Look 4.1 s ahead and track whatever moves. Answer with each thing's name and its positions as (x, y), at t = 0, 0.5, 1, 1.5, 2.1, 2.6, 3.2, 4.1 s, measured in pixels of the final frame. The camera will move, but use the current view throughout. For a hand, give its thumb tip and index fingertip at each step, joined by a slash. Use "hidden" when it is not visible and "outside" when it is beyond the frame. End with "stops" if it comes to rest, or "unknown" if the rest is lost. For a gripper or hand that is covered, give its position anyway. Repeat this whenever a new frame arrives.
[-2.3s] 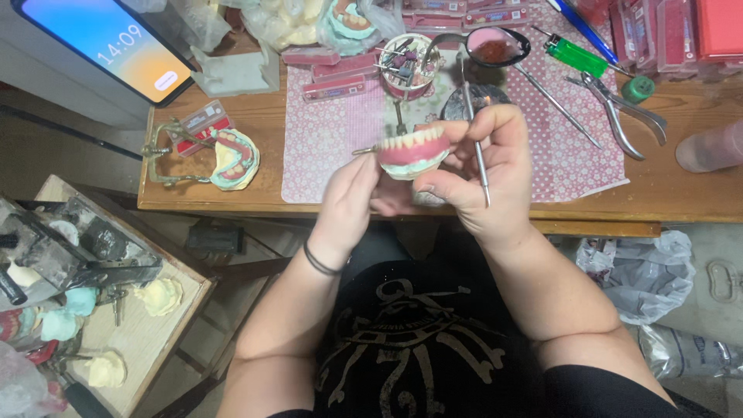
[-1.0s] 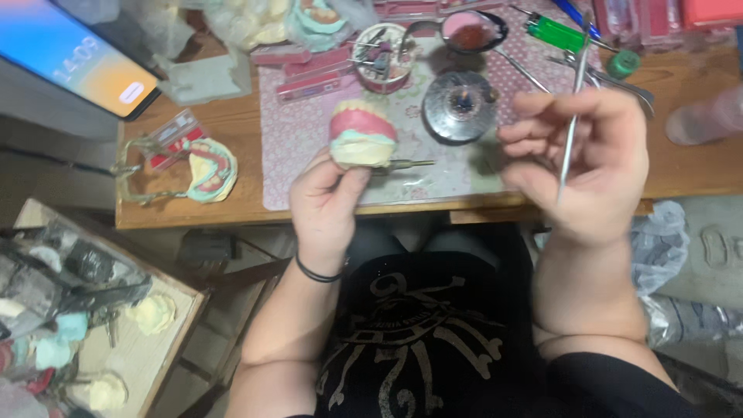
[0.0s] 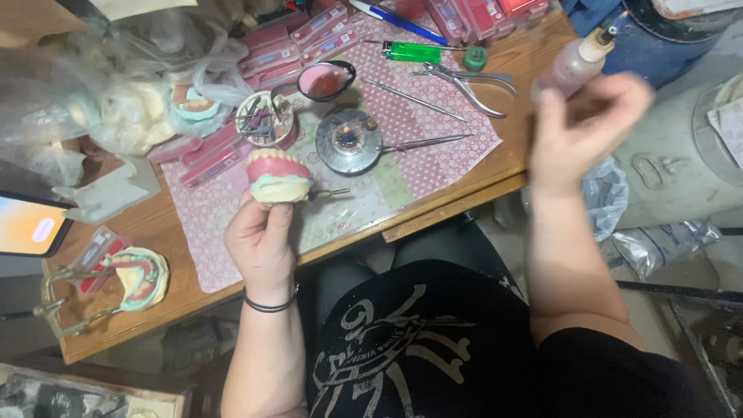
upper denture on plaster cast: (279, 176) (296, 179) (293, 180) (290, 182) (276, 187) (256, 183) (254, 195) (252, 185)
plastic alcohol torch bottle: (575, 65) (466, 135) (358, 198) (357, 200) (354, 202) (369, 193) (387, 186) (344, 208)
left hand: (286, 202)/(289, 189) (296, 205)/(300, 197) (293, 203)/(296, 211) (290, 204)/(295, 212) (280, 210)/(290, 206) (252, 208)/(270, 194) (284, 231)/(259, 202) (274, 224)/(257, 200)
right hand: (553, 94)/(594, 90) (435, 173)/(473, 136) (337, 235)/(351, 177) (339, 232)/(352, 179) (338, 236)/(352, 180) (353, 225)/(365, 166) (375, 222)/(387, 164) (328, 248)/(342, 176)

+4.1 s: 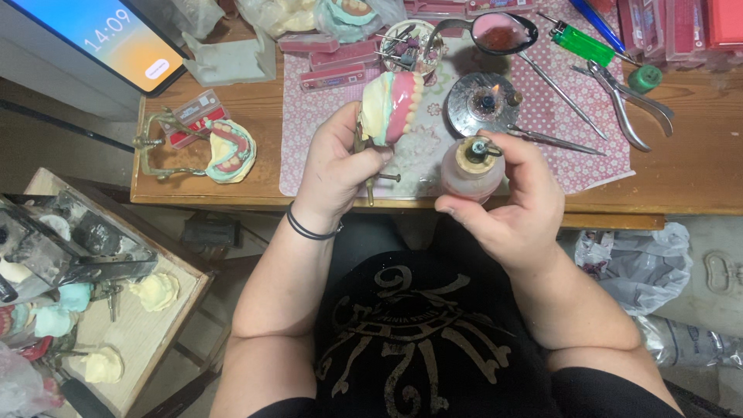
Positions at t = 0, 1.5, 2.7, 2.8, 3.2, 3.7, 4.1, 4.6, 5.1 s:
upper denture on plaster cast: (391, 108) (369, 133) (365, 151) (365, 156) (374, 151) (303, 199) (181, 195) (155, 195) (197, 169)
plastic alcohol torch bottle: (472, 170) (494, 169) outside outside outside hidden hidden hidden hidden
lower denture cast on brass articulator: (215, 151) (215, 151) (215, 151) (215, 151) (215, 151) (215, 151) (215, 151) (265, 157) (295, 224)
left hand: (392, 156)/(389, 126) (382, 117)/(392, 110) (380, 132)/(387, 124) (368, 139)/(385, 132) (376, 139)/(388, 129) (314, 193)/(326, 170) (207, 188)/(217, 175) (189, 184)/(196, 170) (230, 169)/(260, 141)
right hand: (440, 201)/(490, 137) (464, 197)/(508, 155) (711, 143)/outside (717, 145)/outside outside (398, 144)/(378, 119) (257, 57)/(243, 47) (264, 117)/(261, 107) (305, 142)/(323, 181)

